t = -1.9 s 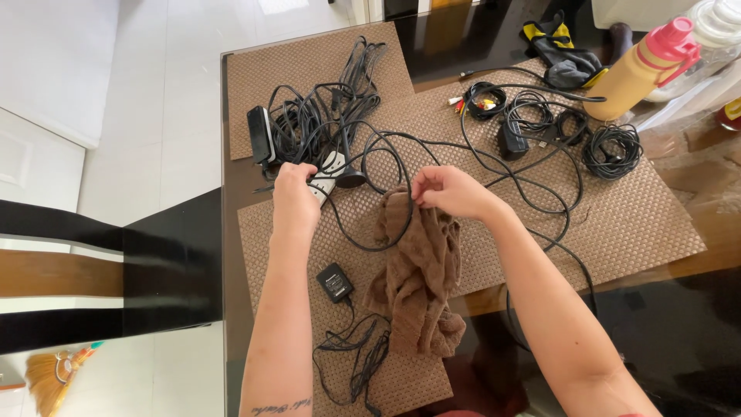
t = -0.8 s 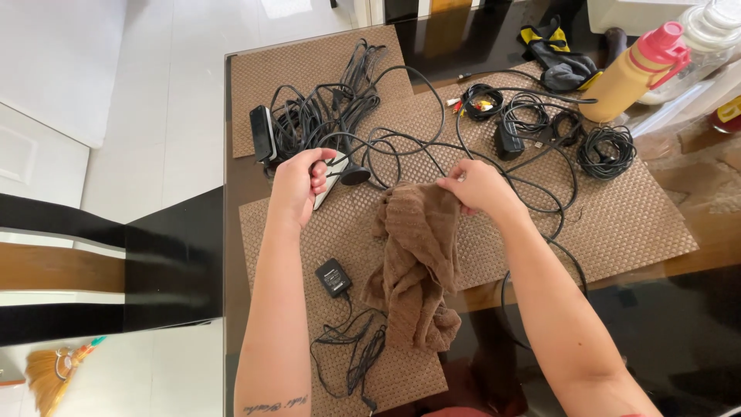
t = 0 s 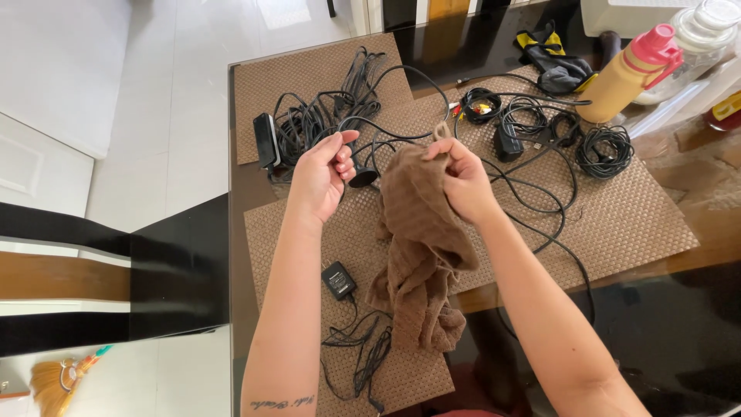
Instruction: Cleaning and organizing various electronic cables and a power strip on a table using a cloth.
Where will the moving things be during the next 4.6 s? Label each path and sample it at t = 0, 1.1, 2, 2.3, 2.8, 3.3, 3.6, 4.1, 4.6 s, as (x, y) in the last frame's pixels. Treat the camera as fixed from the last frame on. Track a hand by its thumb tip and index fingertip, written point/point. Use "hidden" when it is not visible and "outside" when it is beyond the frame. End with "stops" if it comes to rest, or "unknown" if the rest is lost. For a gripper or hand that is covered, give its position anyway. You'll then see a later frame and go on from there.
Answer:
brown towel: (421, 241) (395, 255) (389, 234) (396, 228) (407, 231) (399, 250) (399, 250) (376, 248) (392, 233)
black antenna with round base and long cable: (361, 171) (349, 199) (357, 201) (364, 200) (361, 195) (347, 181) (347, 189) (330, 209) (298, 233)
left hand: (338, 133)/(355, 137) (343, 152)/(360, 170) (358, 198)/(354, 221) (345, 188)/(362, 190) (333, 162)/(352, 181) (356, 167)/(370, 164) (356, 175)/(366, 170) (318, 189)/(337, 198) (279, 218)/(301, 225)
right hand: (428, 173)/(429, 157) (374, 182)/(394, 181) (399, 144)/(419, 151) (432, 133)/(446, 137) (442, 133)/(443, 105) (384, 172)/(380, 143) (380, 171)/(372, 146) (367, 167)/(362, 144) (433, 132)/(428, 119)

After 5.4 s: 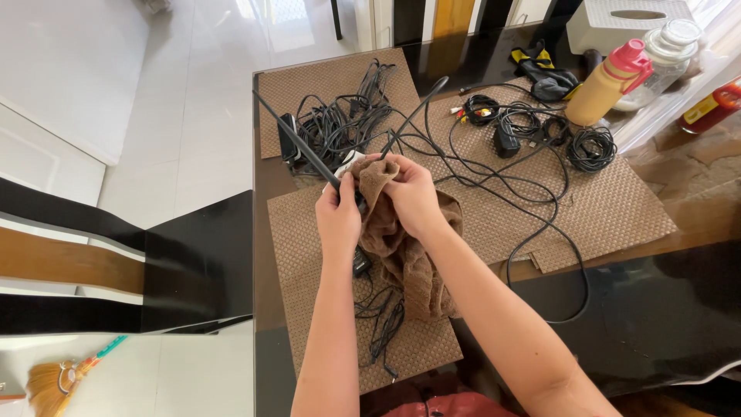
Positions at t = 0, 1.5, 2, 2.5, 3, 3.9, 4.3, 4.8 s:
brown towel: (403, 241) (405, 236) (417, 207) (407, 237) (420, 209) (414, 224) (415, 222) (426, 204)
black antenna with round base and long cable: (351, 195) (361, 181) (350, 181) (364, 188) (332, 214) (386, 168) (396, 173) (391, 159)
left hand: (346, 176)/(359, 185) (354, 158)/(365, 171) (342, 163)/(352, 175) (359, 168)/(367, 180) (319, 203)/(322, 211) (387, 159)/(388, 166) (390, 175)/(390, 178) (374, 194)/(382, 192)
right hand: (375, 176)/(370, 162) (386, 162)/(381, 150) (446, 115)/(440, 103) (396, 162)/(393, 151) (460, 116)/(450, 109) (410, 141)/(411, 124) (429, 142)/(420, 131) (488, 105)/(478, 95)

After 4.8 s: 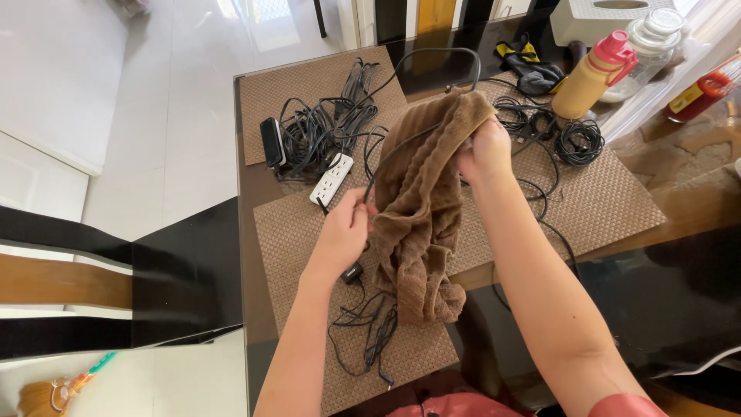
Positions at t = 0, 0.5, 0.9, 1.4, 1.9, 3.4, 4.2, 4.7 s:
brown towel: (419, 208) (416, 220) (410, 235) (418, 216) (416, 223) (416, 226) (414, 226) (421, 217)
black antenna with round base and long cable: (382, 164) (400, 162) (393, 180) (397, 169) (392, 175) (395, 169) (394, 184) (402, 183)
left hand: (365, 202)/(374, 199) (385, 176)/(394, 193) (385, 171)/(392, 192) (378, 185)/(384, 204) (377, 187)/(381, 207) (385, 180)/(384, 181) (383, 197)/(384, 201) (380, 206)/(382, 215)
right hand: (478, 107)/(467, 98) (443, 130)/(431, 121) (409, 160)/(402, 147) (460, 121)/(447, 112) (444, 131)/(433, 124) (432, 141)/(422, 132) (444, 142)/(428, 136) (469, 122)/(454, 116)

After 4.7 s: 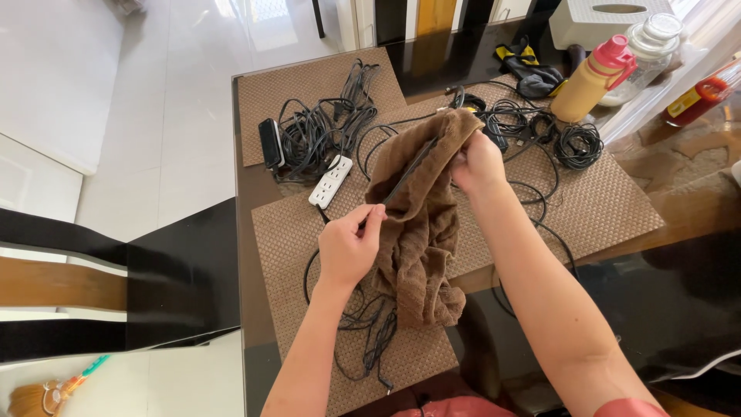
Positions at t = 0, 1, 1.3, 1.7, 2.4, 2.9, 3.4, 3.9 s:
brown towel: (419, 218) (414, 233) (415, 226) (414, 249) (412, 235) (414, 227) (409, 247) (413, 227)
black antenna with round base and long cable: (401, 183) (396, 180) (397, 177) (389, 184) (388, 180) (394, 173) (382, 182) (395, 171)
left hand: (379, 207)/(381, 216) (387, 186)/(390, 200) (382, 192)/(389, 211) (381, 177)/(391, 196) (377, 187)/(385, 205) (374, 188)/(386, 210) (370, 173)/(383, 194) (382, 189)/(392, 211)
right hand: (467, 122)/(452, 116) (432, 149)/(424, 143) (442, 138)/(432, 135) (406, 174)/(402, 171) (419, 149)/(408, 145) (437, 139)/(426, 135) (399, 171)/(391, 163) (431, 143)/(425, 139)

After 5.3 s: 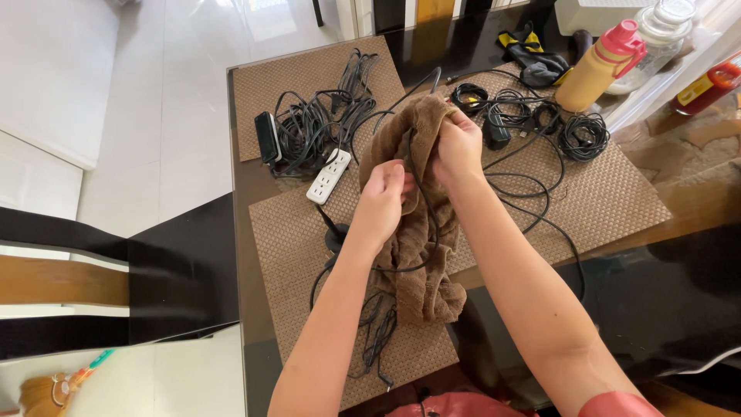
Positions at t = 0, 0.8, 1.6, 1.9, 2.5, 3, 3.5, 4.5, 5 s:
brown towel: (419, 218) (421, 227) (423, 226) (418, 240) (421, 219) (420, 214) (421, 209) (421, 233) (431, 224)
black antenna with round base and long cable: (415, 180) (399, 167) (405, 172) (405, 181) (405, 178) (415, 187) (381, 154) (401, 173) (422, 173)
left hand: (397, 168)/(402, 164) (394, 164)/(405, 188) (400, 184)/(409, 210) (394, 175)/(405, 200) (388, 206)/(389, 234) (393, 223)/(383, 252) (332, 185)/(331, 181) (401, 178)/(400, 191) (420, 190)/(411, 213)
right hand: (434, 110)/(431, 99) (418, 136)/(412, 124) (441, 132)/(431, 120) (418, 161)/(409, 154) (448, 125)/(436, 119) (468, 115)/(454, 110) (492, 105)/(475, 95) (427, 149)/(419, 138) (456, 134)/(447, 127)

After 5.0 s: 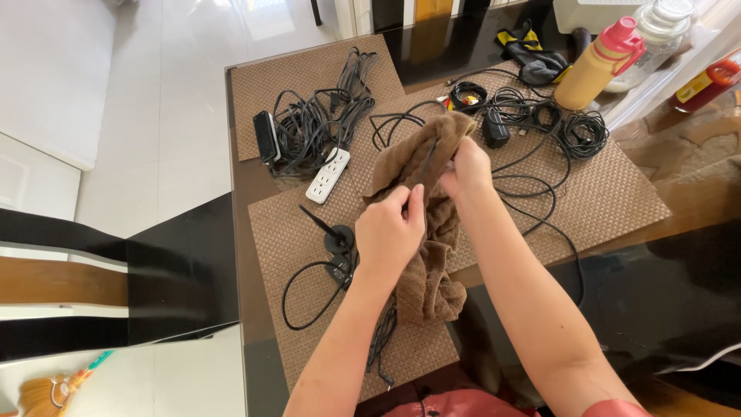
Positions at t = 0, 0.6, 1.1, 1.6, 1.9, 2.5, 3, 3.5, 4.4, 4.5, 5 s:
brown towel: (431, 222) (429, 228) (429, 208) (424, 206) (431, 210) (421, 239) (427, 241) (427, 193) (432, 207) (434, 210) (416, 242)
black antenna with round base and long cable: (421, 171) (423, 181) (437, 194) (389, 153) (421, 162) (403, 174) (419, 181) (476, 215) (405, 158) (421, 162) (397, 174)
left hand: (420, 188)/(411, 211) (417, 197)/(406, 218) (411, 240)/(382, 255) (340, 175)/(339, 162) (411, 175)/(406, 177) (405, 176)/(402, 195) (421, 202)/(411, 220) (465, 268)/(445, 281) (390, 182)/(393, 186) (400, 184)/(403, 191) (390, 168)/(394, 183)
right hand: (455, 132)/(447, 125) (456, 137)/(450, 134) (499, 115)/(483, 109) (507, 106)/(487, 95) (481, 113)/(462, 104) (424, 153)/(419, 137) (435, 134)/(425, 128) (507, 115)/(488, 112) (511, 103)/(489, 93) (500, 107)/(480, 95) (411, 162)/(397, 148)

